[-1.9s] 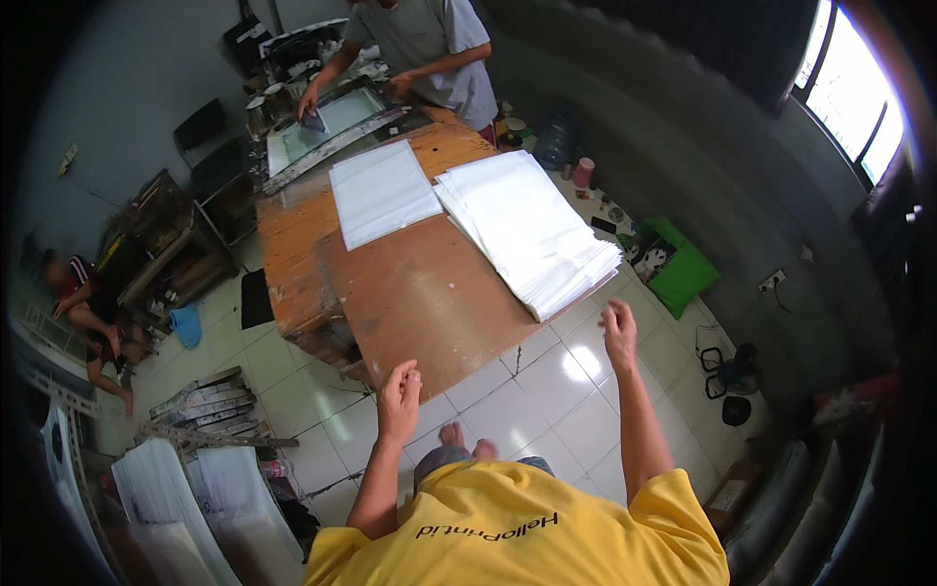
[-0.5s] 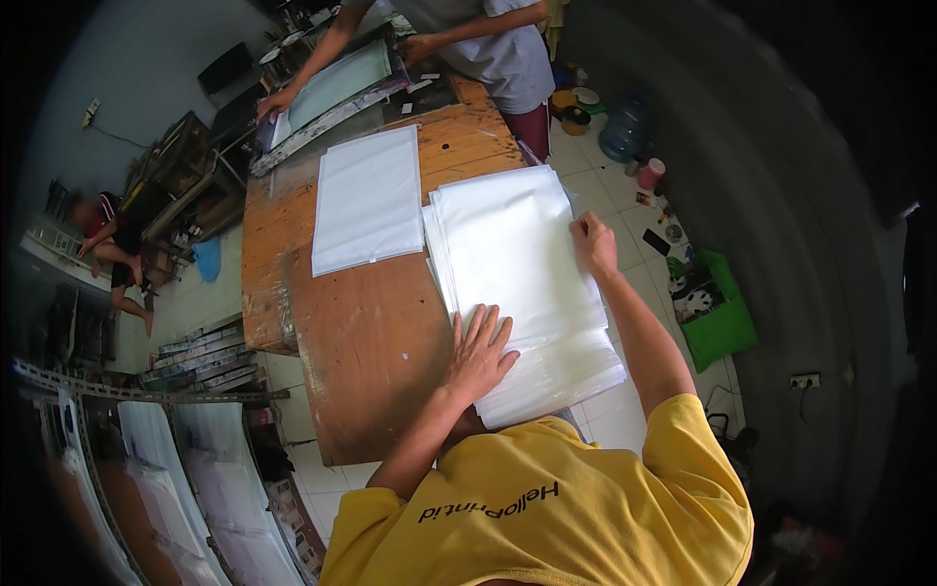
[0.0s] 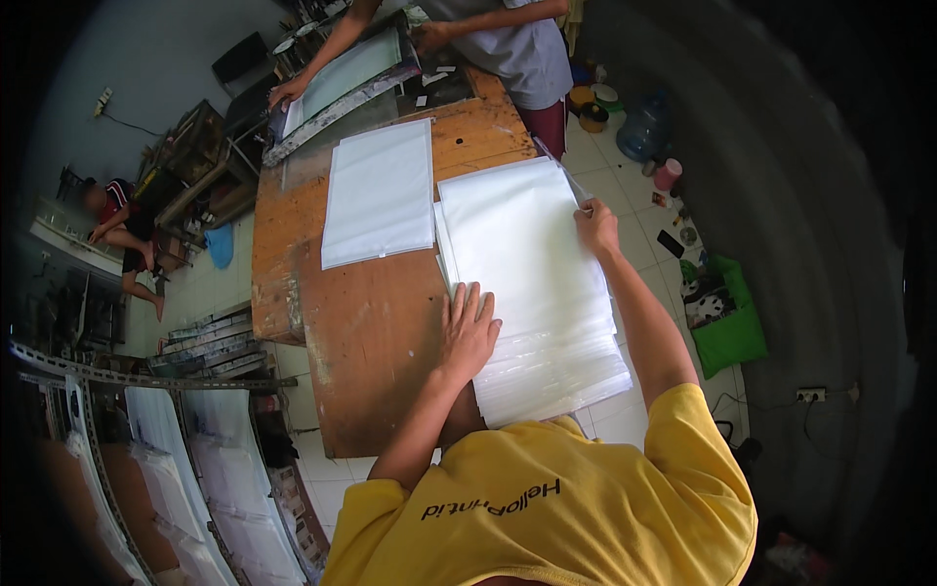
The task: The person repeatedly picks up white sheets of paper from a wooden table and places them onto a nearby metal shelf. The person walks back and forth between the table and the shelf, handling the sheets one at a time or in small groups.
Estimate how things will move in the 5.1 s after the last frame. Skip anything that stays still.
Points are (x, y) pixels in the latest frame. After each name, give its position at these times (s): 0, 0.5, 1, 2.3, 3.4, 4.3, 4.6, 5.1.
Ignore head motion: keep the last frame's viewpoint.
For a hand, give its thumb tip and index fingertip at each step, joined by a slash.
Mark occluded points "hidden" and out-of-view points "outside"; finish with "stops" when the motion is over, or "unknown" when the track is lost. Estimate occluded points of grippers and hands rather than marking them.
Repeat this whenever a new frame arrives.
left hand: (499, 323)/(488, 296) (510, 336)/(500, 305) (503, 334)/(496, 308) (547, 322)/(540, 282) (525, 356)/(521, 315) (514, 384)/(508, 349) (508, 389)/(501, 354) (507, 390)/(501, 357)
right hand: (580, 212)/(583, 208) (575, 221)/(587, 205) (576, 252)/(586, 225) (600, 299)/(599, 285) (562, 297)/(575, 263) (540, 334)/(544, 290) (530, 328)/(530, 285) (508, 304)/(512, 258)

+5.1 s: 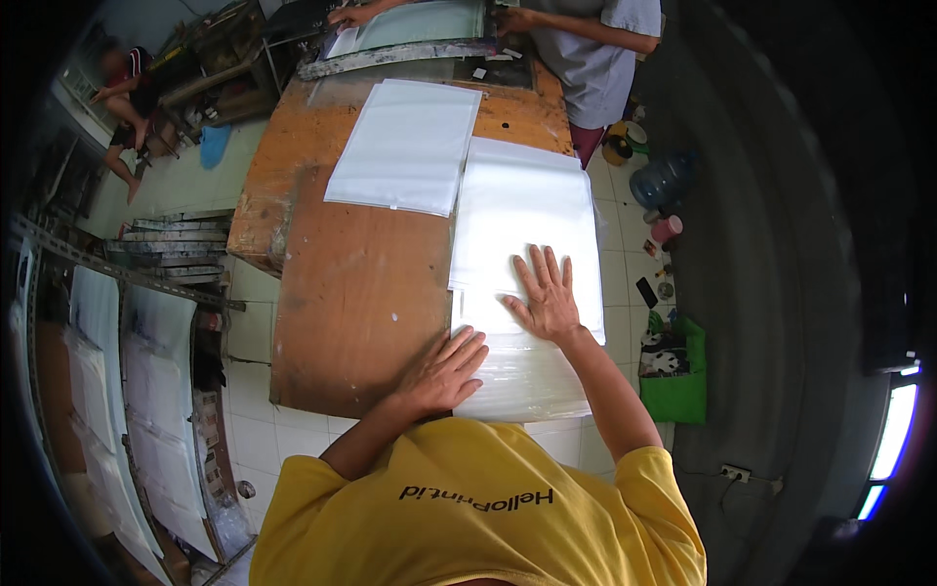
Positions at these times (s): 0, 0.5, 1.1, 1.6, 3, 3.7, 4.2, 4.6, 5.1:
large stack of white sheets: (524, 278) (523, 277) (525, 278) (530, 281) (419, 273) (414, 261) stops
small stack of white sheets: (406, 146) (406, 146) (406, 146) (408, 134) (420, 142) (422, 130) (415, 145) stops
left hand: (479, 383)/(482, 349) (471, 368)/(470, 340) (405, 235)/(400, 211) (400, 189)/(402, 182) (412, 188)/(419, 177) (420, 238)/(427, 207) (421, 282)/(424, 243) (392, 334)/(395, 288) (401, 352)/(404, 303)
right hand: (506, 299)/(522, 256) (544, 280)/(566, 248) (584, 305)/(601, 298) (573, 308)/(603, 293) (471, 240)/(486, 229) (518, 297)/(524, 285) (515, 319)/(525, 309) (479, 382)/(494, 368) (433, 459)/(450, 449)

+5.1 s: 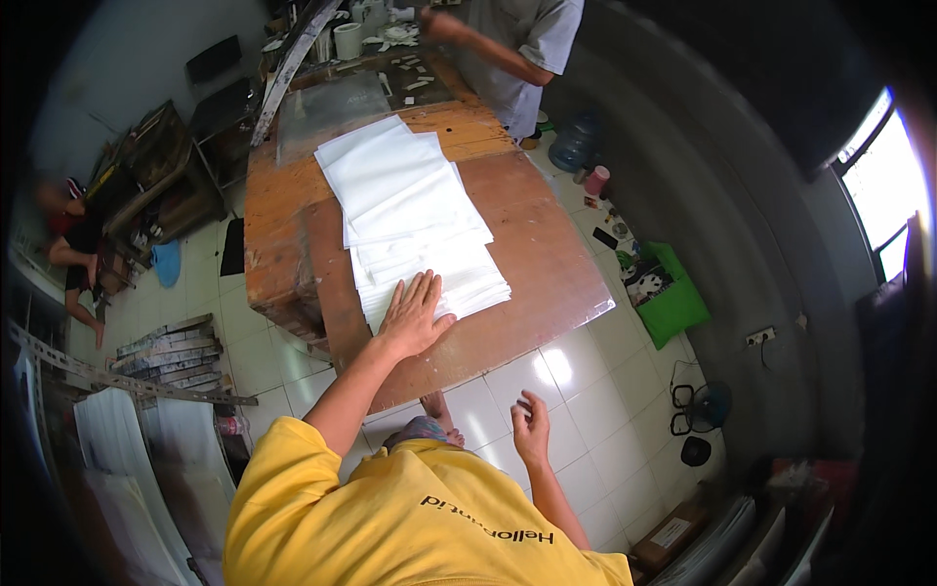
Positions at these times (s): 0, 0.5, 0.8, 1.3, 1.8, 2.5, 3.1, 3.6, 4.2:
left hand: (451, 317)/(436, 276) (453, 325)/(437, 283) (459, 328)/(459, 299) (92, 451)/(143, 548) (323, 367)/(375, 337) (340, 292)/(344, 267) (340, 305)/(348, 283) stops
right hand: (517, 408)/(526, 393) (506, 494)/(510, 494) (499, 488)/(502, 487) (456, 450)/(461, 448) (435, 489)/(441, 493) (423, 480)/(429, 481) (446, 450)/(454, 450) (452, 471)/(461, 471) (447, 464)/(456, 463)

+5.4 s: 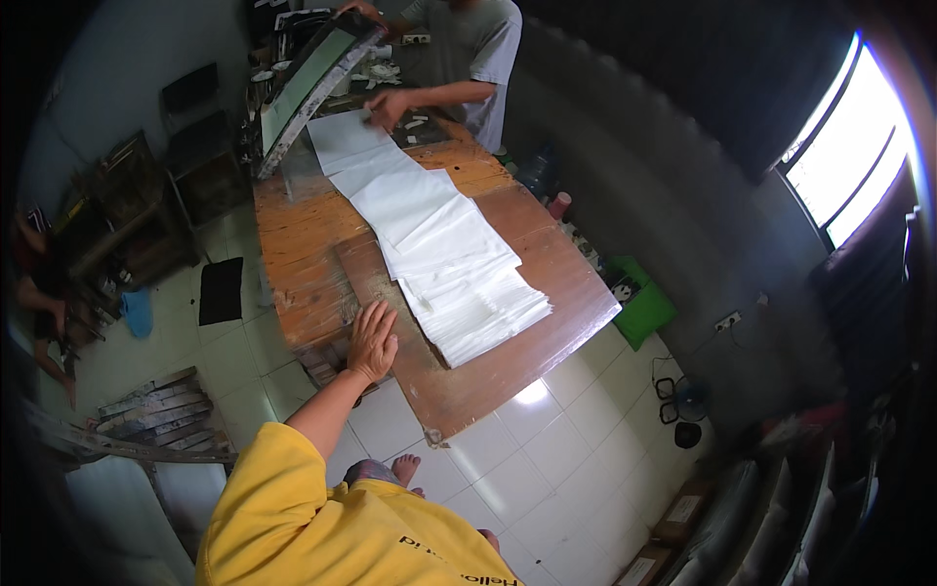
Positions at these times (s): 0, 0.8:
single white sheet: (348, 141) (376, 243)
left hand: (392, 336)/(393, 312) (411, 294)/(409, 266)

